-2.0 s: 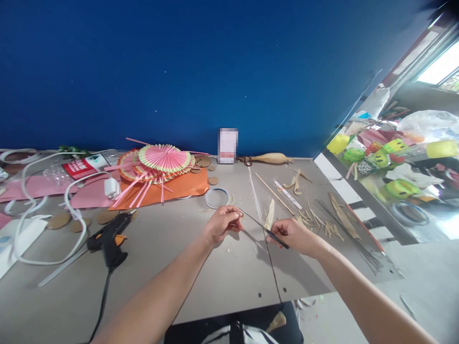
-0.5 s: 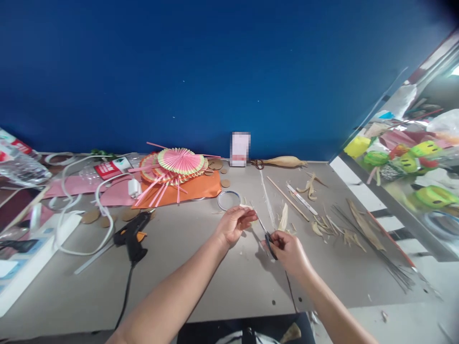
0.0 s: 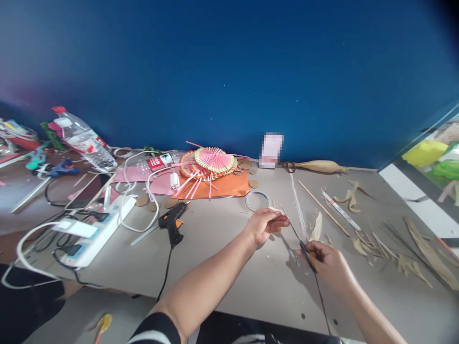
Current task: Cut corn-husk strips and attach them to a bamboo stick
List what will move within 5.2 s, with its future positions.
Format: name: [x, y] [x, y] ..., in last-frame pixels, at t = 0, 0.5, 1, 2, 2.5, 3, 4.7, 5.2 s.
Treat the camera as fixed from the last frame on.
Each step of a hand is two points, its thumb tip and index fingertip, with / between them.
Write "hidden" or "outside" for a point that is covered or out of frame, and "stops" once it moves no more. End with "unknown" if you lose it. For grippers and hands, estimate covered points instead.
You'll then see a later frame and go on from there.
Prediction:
black-handled scissors: [301, 245] [303, 247] [306, 246] [308, 244] [292, 242] [288, 243] [295, 250] [295, 250]
black and orange glue gun: [173, 221] [173, 221] [173, 221] [173, 221] [173, 221] [173, 221] [163, 220] [162, 225]
small corn-husk piece: [275, 210] [277, 211] [279, 213] [289, 229] hidden hidden hidden hidden
left hand: [280, 212]/[282, 214] [282, 214]/[284, 218] [285, 218]/[284, 221] [295, 232]/[292, 235] [264, 245]/[263, 251] [192, 221]/[186, 217] [170, 223]/[158, 214] [165, 230]/[153, 222]
right hand: [297, 252]/[312, 260] [298, 254]/[315, 261] [303, 256]/[317, 264] [306, 256]/[316, 263] [300, 250]/[307, 251] [293, 252]/[302, 251] [250, 266]/[250, 270] [184, 274]/[183, 255]

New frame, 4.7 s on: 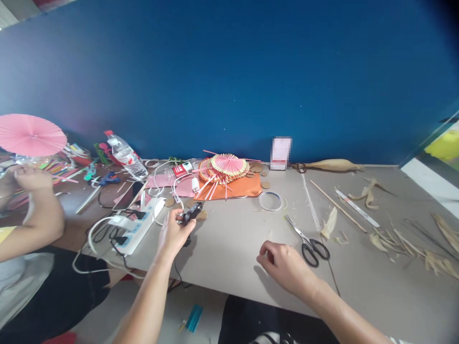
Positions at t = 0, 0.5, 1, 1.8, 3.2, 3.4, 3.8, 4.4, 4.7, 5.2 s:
black and orange glue gun: [189, 216] [187, 221] [191, 221] [200, 219] [207, 223] stops
bamboo stick: [338, 205] [338, 205] [338, 205] [338, 205] [338, 205] [338, 205] [338, 205] [338, 205] [338, 205] [331, 197]
small corn-husk piece: hidden hidden hidden hidden hidden hidden [275, 231] [299, 235] [301, 238] [294, 228]
left hand: [194, 219]/[184, 212] [190, 225]/[180, 219] [194, 225]/[184, 217] [202, 223]/[192, 215] [246, 232]/[243, 228] [272, 242]/[268, 237] [276, 235]/[276, 239] [300, 240]/[299, 244] [301, 243]/[299, 245] [297, 230]/[295, 230]
right hand: [265, 256]/[265, 260] [207, 261]/[206, 246] [198, 248]/[205, 229] [201, 244]/[212, 220] [300, 258]/[297, 260] [315, 262]/[312, 262] [312, 256]/[308, 253] [302, 234]/[301, 238] [308, 237]/[303, 240] [348, 213]/[342, 206]

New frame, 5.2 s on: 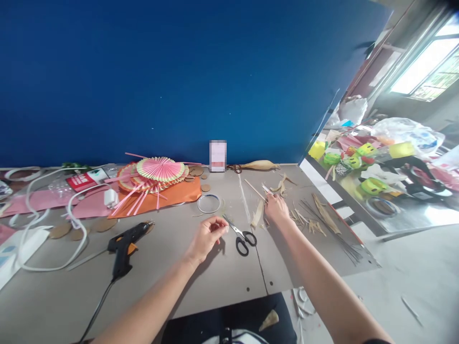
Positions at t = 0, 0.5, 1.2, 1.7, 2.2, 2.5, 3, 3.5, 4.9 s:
bamboo stick: [258, 192] [236, 205] [240, 206] [229, 213] [226, 219] [232, 218] [244, 229] [234, 221] [247, 201]
small corn-husk piece: [227, 226] [229, 225] [230, 223] [232, 223] [231, 228] [236, 228] [241, 233] [244, 224] [241, 202]
broad pale corn-husk strip: [257, 214] [257, 214] [257, 214] [257, 214] [257, 214] [257, 214] [257, 214] [257, 214] [255, 185]
left hand: [228, 228]/[228, 228] [227, 223]/[231, 222] [229, 226]/[233, 220] [231, 225]/[232, 229] [232, 229]/[232, 234] [236, 230]/[236, 234] [240, 235]/[238, 239] [239, 230]/[238, 236] [241, 207]/[240, 209]
right hand: [269, 203]/[266, 198] [237, 221]/[242, 229] [231, 222]/[236, 229] [235, 222]/[237, 231] [233, 222]/[235, 240] [238, 224]/[243, 241] [249, 228]/[257, 247] [243, 224]/[245, 244] [257, 200]/[257, 192]

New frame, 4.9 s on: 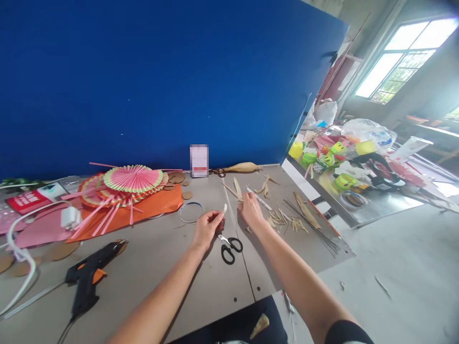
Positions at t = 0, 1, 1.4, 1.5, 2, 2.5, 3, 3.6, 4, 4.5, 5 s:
small corn-husk piece: [225, 208] [228, 213] [230, 215] [230, 217] [226, 218] [233, 223] [219, 230] stops
left hand: [224, 214]/[224, 216] [226, 218]/[228, 218] [227, 218]/[229, 219] [227, 220]/[229, 220] [225, 220]/[228, 217] [232, 223]/[235, 221] [219, 225]/[220, 229] [214, 224]/[215, 228] stops
right hand: [242, 204]/[241, 195] [254, 211]/[253, 205] [283, 220]/[282, 222] [281, 222]/[280, 223] [272, 223]/[269, 224] [245, 227]/[240, 225] [225, 232]/[221, 236] [223, 234]/[219, 234] stops

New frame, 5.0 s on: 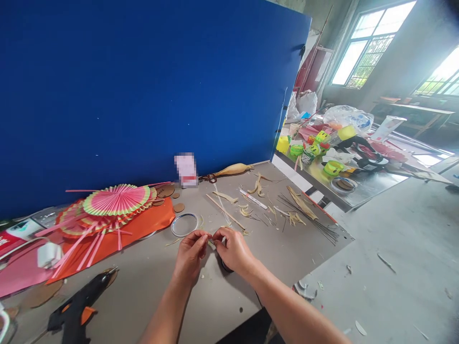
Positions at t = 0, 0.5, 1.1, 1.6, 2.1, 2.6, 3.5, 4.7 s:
small corn-husk piece: [211, 240] [208, 242] [204, 241] [202, 242] [203, 240] [208, 236] [215, 229] hidden
left hand: [208, 236]/[206, 237] [205, 235]/[204, 237] [202, 232]/[203, 235] [200, 233]/[201, 237] [201, 232]/[202, 236] [208, 233]/[209, 233] [215, 231]/[216, 232] [179, 241]/[181, 238]
right hand: [217, 242]/[211, 243] [215, 242]/[209, 244] [209, 240]/[208, 244] [208, 242]/[205, 245] [209, 241]/[205, 244] [210, 238]/[208, 243] [255, 218]/[250, 218] [226, 231]/[222, 229]

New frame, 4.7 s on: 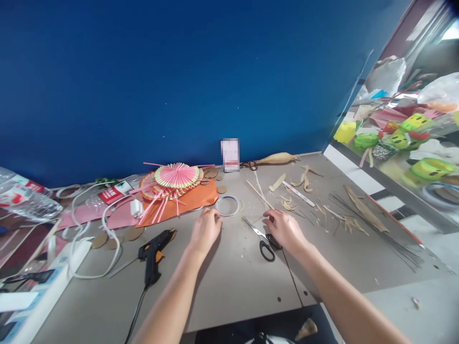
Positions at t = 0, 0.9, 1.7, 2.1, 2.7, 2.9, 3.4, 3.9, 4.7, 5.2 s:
narrow corn-husk strip: hidden hidden [289, 187] [268, 218] [254, 212] [254, 212] [254, 218] [255, 207] [251, 210] [252, 210]
left hand: [223, 219]/[225, 217] [262, 221]/[262, 223] [250, 216]/[251, 217] [254, 221]/[254, 223] [250, 218]/[249, 219] [250, 219]/[250, 220] [252, 220]/[250, 223] [252, 218]/[251, 220] [253, 220]/[250, 220] [254, 220]/[253, 218]
right hand: [268, 220]/[263, 217] [271, 215]/[269, 217] [292, 199]/[290, 200] [276, 215]/[277, 214] [258, 217]/[257, 215] [254, 216]/[258, 218] [258, 218]/[256, 215] [255, 210]/[259, 212] [251, 212]/[252, 216] [252, 212]/[252, 217]

